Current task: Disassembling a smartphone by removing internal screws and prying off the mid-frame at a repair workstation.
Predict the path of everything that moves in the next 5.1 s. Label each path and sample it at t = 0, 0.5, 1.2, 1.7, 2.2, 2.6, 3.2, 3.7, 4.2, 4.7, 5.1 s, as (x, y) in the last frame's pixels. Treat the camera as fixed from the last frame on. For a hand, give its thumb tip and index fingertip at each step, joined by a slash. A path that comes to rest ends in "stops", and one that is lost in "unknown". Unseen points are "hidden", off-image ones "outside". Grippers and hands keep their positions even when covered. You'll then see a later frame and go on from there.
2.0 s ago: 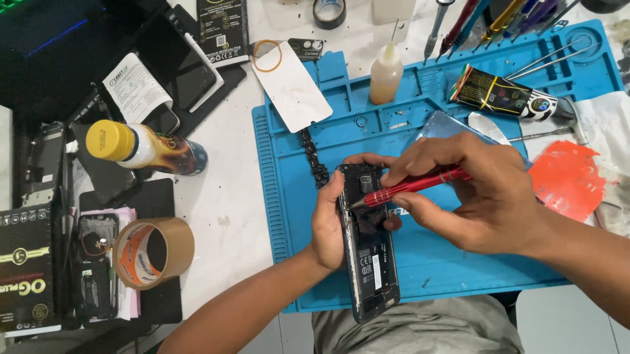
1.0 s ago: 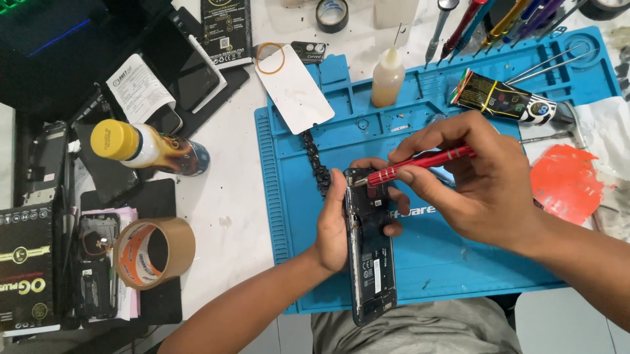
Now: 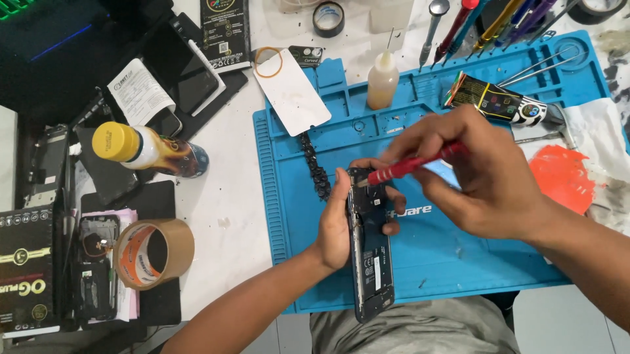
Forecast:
opened black smartphone: (371, 244) (371, 244) (368, 243) (363, 241) (367, 256) (369, 256) (369, 258) (373, 260) (374, 260) (370, 256) (371, 255)
red precision screwdriver: (411, 165) (411, 169) (410, 164) (432, 128) (437, 131) (418, 166) (415, 174) (417, 166) (421, 160) (418, 164) (419, 165)
black mid-frame motherboard cover: (368, 193) (368, 193) (366, 192) (362, 189) (366, 200) (370, 201) (371, 204) (375, 205) (377, 206) (375, 203) (375, 201)
left hand: (339, 169)/(382, 170) (340, 168)/(386, 172) (338, 167)/(382, 167) (337, 173)/(371, 133) (344, 186)/(390, 162) (346, 181)/(389, 178) (343, 177)/(389, 183) (349, 178)/(393, 189) (350, 181)/(405, 182) (346, 177)/(407, 186) (346, 177)/(400, 179)
right hand: (415, 168)/(427, 157) (405, 168)/(421, 161) (412, 182)/(422, 154) (412, 129)/(431, 112) (422, 134)/(429, 110) (404, 174)/(418, 146) (398, 186)/(408, 172) (392, 182)/(428, 136) (407, 175)/(418, 129) (412, 177)/(432, 150) (409, 176)/(435, 158)

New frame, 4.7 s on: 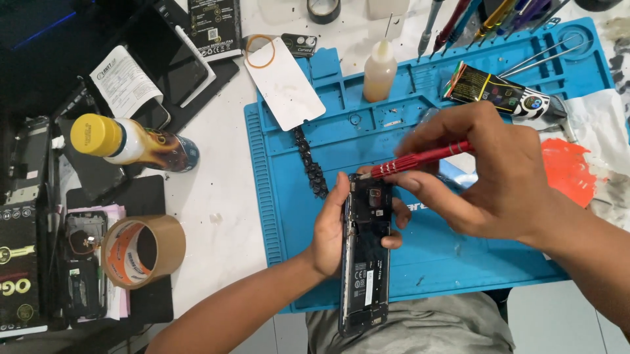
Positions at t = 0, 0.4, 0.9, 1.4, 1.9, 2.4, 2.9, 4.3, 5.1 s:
opened black smartphone: (365, 255) (366, 253) (363, 255) (364, 252) (362, 254) (363, 253) (362, 251) (366, 248) (379, 256)
red precision screwdriver: (415, 160) (417, 162) (410, 163) (411, 161) (409, 160) (409, 159) (427, 143) (418, 157) (442, 178)
black mid-frame motherboard cover: (370, 200) (370, 198) (365, 197) (367, 196) (366, 198) (367, 196) (368, 194) (367, 191) (399, 201)
left hand: (341, 173)/(404, 182) (341, 173)/(396, 175) (336, 171)/(397, 174) (341, 172)/(392, 174) (339, 171)/(388, 173) (341, 172)/(393, 176) (335, 172)/(382, 144) (338, 164)/(385, 137) (375, 165)/(436, 153)
right hand: (409, 174)/(431, 146) (406, 174)/(434, 155) (400, 162)/(426, 148) (421, 173)/(424, 149) (400, 167)/(431, 139) (409, 180)/(426, 148) (416, 144)/(429, 123) (425, 168)/(415, 151) (412, 193)/(457, 173)

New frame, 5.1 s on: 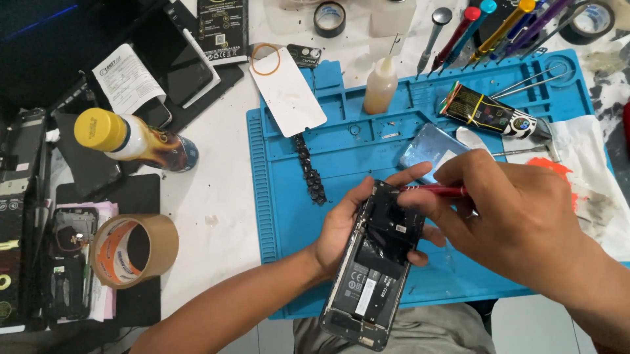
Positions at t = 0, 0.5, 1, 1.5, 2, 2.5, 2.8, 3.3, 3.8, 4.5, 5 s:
opened black smartphone: (374, 265) (381, 273) (394, 256) (393, 253) (393, 253) (384, 253) (382, 256) (382, 250) (390, 236) (394, 241) (405, 243)
red precision screwdriver: (438, 191) (428, 194) (433, 176) (421, 171) (419, 173) (439, 169) (442, 158) (477, 157) (513, 164) (496, 213) (457, 228)
black mid-frame motherboard cover: (395, 211) (404, 221) (400, 207) (397, 204) (396, 203) (392, 202) (390, 205) (387, 202) (388, 188) (377, 195) (387, 197)
left hand: (374, 175)/(431, 167) (387, 188)/(437, 192) (369, 171)/(429, 196) (363, 168)/(436, 178) (364, 169)/(433, 177) (360, 173)/(406, 163) (355, 175)/(398, 157) (358, 176)/(413, 190) (385, 235)/(379, 165) (396, 247)/(361, 172) (407, 248)/(368, 174)
right hand: (409, 204)/(452, 186) (428, 214)/(418, 193) (399, 181)/(428, 167) (392, 199)/(421, 155) (415, 190)/(409, 166) (431, 185)/(433, 159) (431, 172)/(435, 150) (458, 163)/(489, 140) (490, 171)/(528, 144) (525, 206)/(538, 206) (463, 228)/(474, 231)

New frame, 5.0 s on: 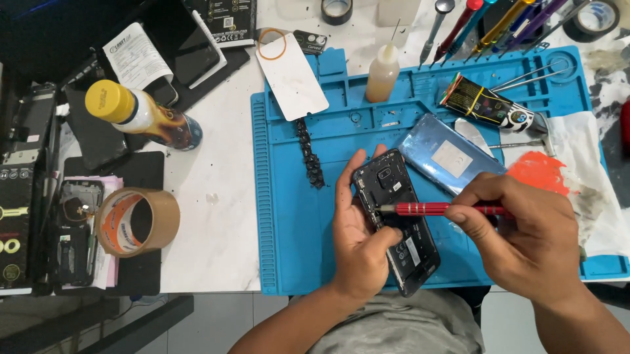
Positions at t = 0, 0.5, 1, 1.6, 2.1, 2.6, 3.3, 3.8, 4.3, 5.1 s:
opened black smartphone: (396, 222) (393, 238) (389, 242) (388, 239) (387, 239) (389, 245) (385, 262) (372, 261) (327, 263) (382, 237)
red precision screwdriver: (445, 209) (435, 233) (403, 241) (383, 233) (384, 233) (419, 187) (421, 122) (436, 104) (380, 158) (427, 205)
black mid-frame motherboard cover: (381, 178) (381, 192) (373, 195) (374, 193) (374, 191) (379, 182) (391, 165) (395, 141) (359, 141) (362, 140)
left hand: (398, 227)/(364, 155) (387, 242)/(366, 167) (379, 245)/(361, 166) (376, 237)/(362, 162) (372, 234)/(363, 160) (376, 246)/(366, 164) (368, 261)/(374, 185) (359, 261)/(350, 181) (313, 271)/(286, 196) (373, 245)/(343, 168)
right hand: (451, 209)/(462, 213) (411, 227)/(404, 193) (401, 222)/(399, 208) (396, 212)/(415, 220) (398, 211)/(416, 220) (418, 186)/(392, 170) (402, 144)/(398, 146) (416, 129)/(429, 128) (382, 155)/(374, 145) (401, 238)/(419, 224)

